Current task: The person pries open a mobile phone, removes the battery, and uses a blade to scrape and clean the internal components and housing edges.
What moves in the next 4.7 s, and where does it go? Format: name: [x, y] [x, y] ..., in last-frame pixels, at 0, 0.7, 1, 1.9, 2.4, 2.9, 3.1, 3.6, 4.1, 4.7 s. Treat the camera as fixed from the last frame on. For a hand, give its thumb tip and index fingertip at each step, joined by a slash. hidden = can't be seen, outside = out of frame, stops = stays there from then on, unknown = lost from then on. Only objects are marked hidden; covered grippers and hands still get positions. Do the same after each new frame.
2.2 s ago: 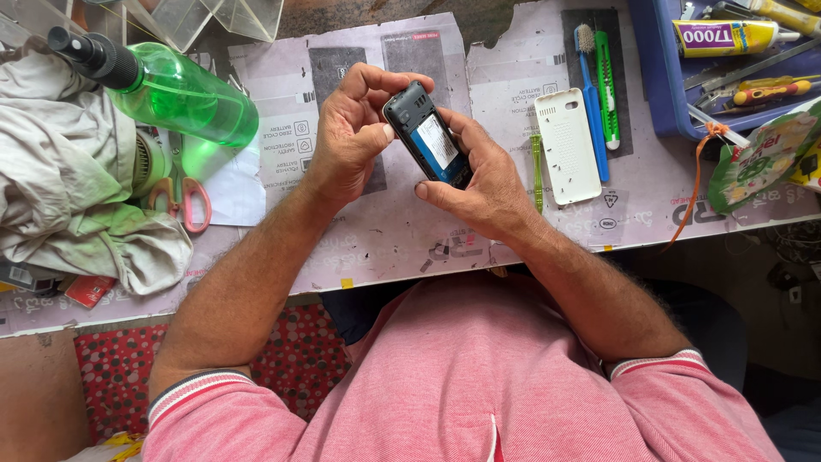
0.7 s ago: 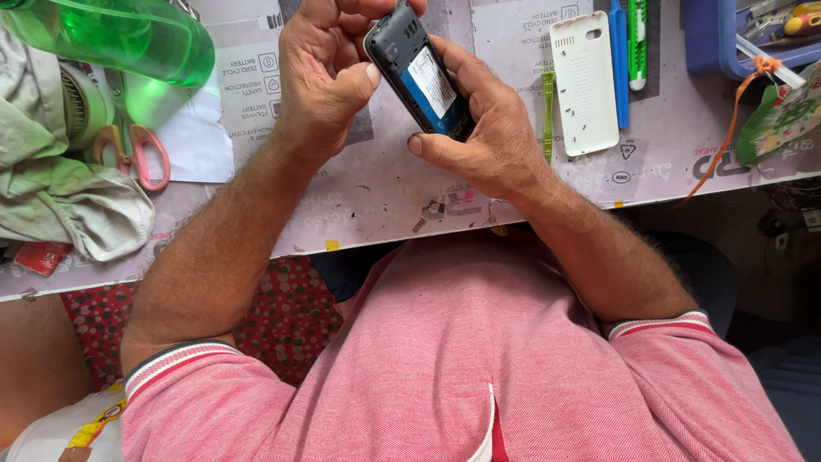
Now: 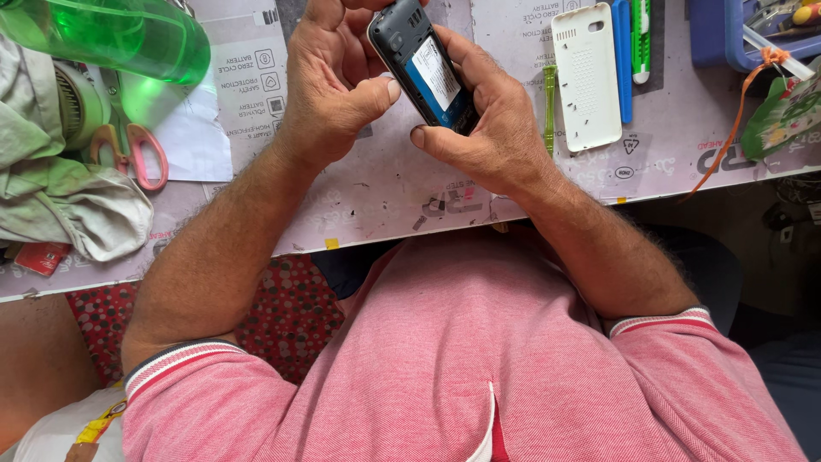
black mobile phone without back cover: [425, 68] [423, 71] [420, 72] [433, 63] [458, 90] [442, 98] [440, 98] [439, 101] [439, 106] [443, 111]
left hand: [389, 87]/outside [378, 76]/[381, 11] [362, 72]/[378, 17] [410, 72]/[386, 46] [455, 149]/[435, 76] [408, 79]/[421, 31] [403, 87]/[416, 36] [398, 87]/[414, 40] [403, 85]/[416, 39] [407, 85]/[414, 43]
right hand: [422, 138]/[433, 34] [423, 139]/[430, 33] [422, 146]/[428, 41] [467, 85]/[501, 33] [444, 111]/[468, 5] [424, 134]/[444, 39] [421, 135]/[442, 42] [419, 137]/[440, 45] [418, 139]/[438, 47] [422, 144]/[437, 49]

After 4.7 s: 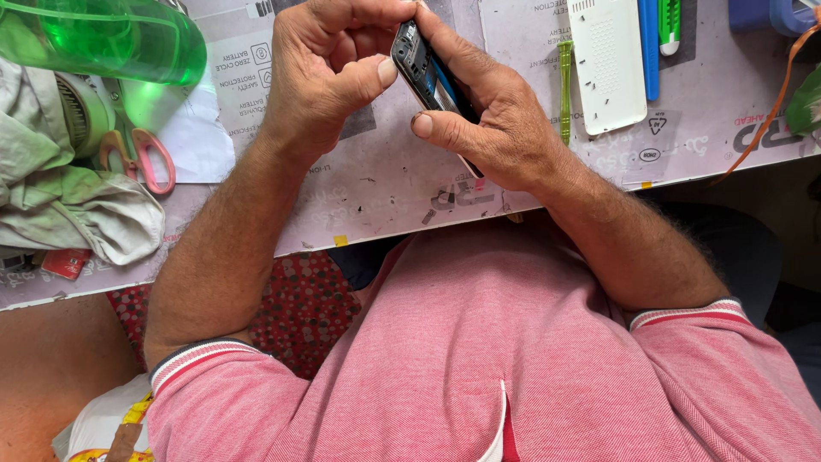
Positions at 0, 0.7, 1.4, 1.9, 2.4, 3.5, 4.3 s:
black mobile phone without back cover: [437, 92] [431, 94] [423, 80] [424, 82] [427, 73] [423, 93] [417, 72]
green utility knife: [670, 18] [670, 18] [670, 18] [670, 18] [670, 18] hidden outside
left hand: [395, 68]/[401, 19] [373, 70]/[397, 18] [360, 69]/[386, 17] [362, 63]/[395, 13] [358, 46]/outside [367, 36]/[401, 11] outside
right hand: [416, 130]/[429, 23] [413, 139]/[422, 19] [434, 147]/[427, 14] [438, 148]/[427, 10] [425, 139]/outside unknown

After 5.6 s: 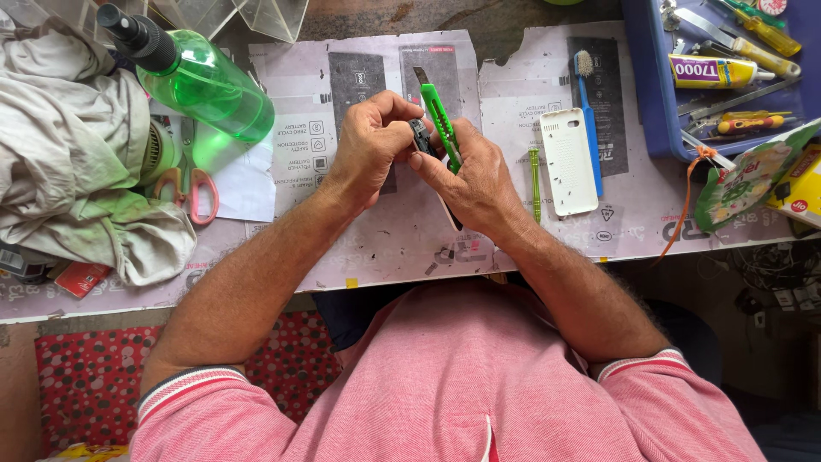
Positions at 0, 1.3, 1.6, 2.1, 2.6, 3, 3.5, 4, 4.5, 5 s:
green utility knife: [440, 123] [450, 107] [462, 97] [480, 133] [470, 143] [468, 133] [491, 132] [581, 114] [509, 123] [509, 126]
left hand: [405, 133]/[421, 116] [411, 132]/[413, 102] [411, 134]/[407, 92] [416, 159]/[414, 109] [425, 163]/[424, 121] [417, 162]/[419, 117] [403, 148]/[414, 103] [404, 151]/[421, 108] [406, 152]/[419, 114] [413, 152]/[425, 134]
right hand: [411, 161]/[433, 141] [450, 142]/[437, 135] [464, 135]/[458, 101] [482, 166]/[471, 145] [461, 166]/[457, 143] [457, 169]/[454, 143] [473, 157]/[474, 129] [586, 112]/[579, 112] [519, 137]/[503, 110] [504, 129]/[503, 127]

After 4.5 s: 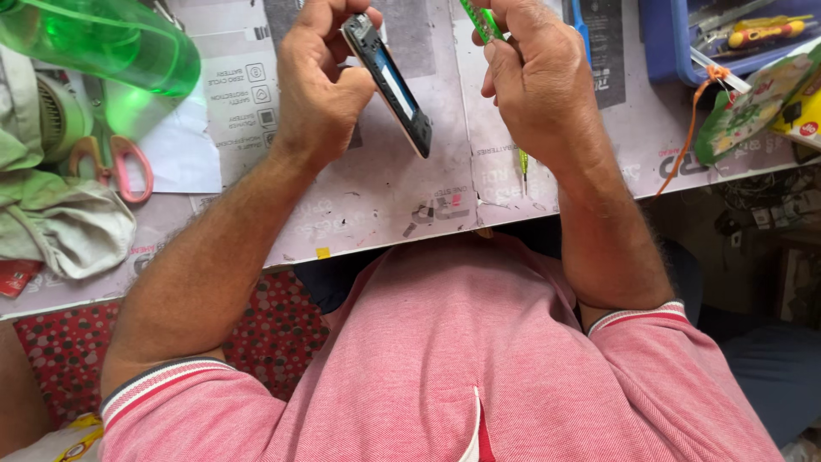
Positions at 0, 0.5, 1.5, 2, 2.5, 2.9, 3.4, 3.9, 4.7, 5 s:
black mobile phone without back cover: [387, 86] [390, 83] [385, 77] [383, 75] [383, 73] [379, 66] [376, 52] [382, 62] [384, 71] [385, 74]
green utility knife: [485, 26] [484, 31] [431, 86] [423, 90] [421, 89] [410, 79] [412, 70] [415, 73] [423, 85] [427, 93]
left hand: [357, 73]/[367, 19] [365, 73]/[377, 47] [367, 78]/[362, 9] [365, 77]/[357, 7] [367, 76]/[357, 8] [363, 67]/outside [363, 46]/outside [357, 11]/outside [353, 22]/[350, 8] [354, 25]/[355, 22]
right hand: [497, 44]/[476, 6] [479, 35]/[478, 31] [447, 115]/[451, 78] [438, 122]/[441, 87] [437, 119]/[441, 83] [429, 110]/[430, 70] [434, 107]/[432, 67] [436, 108]/[434, 69] [442, 121]/[440, 78] [447, 129]/[444, 87]

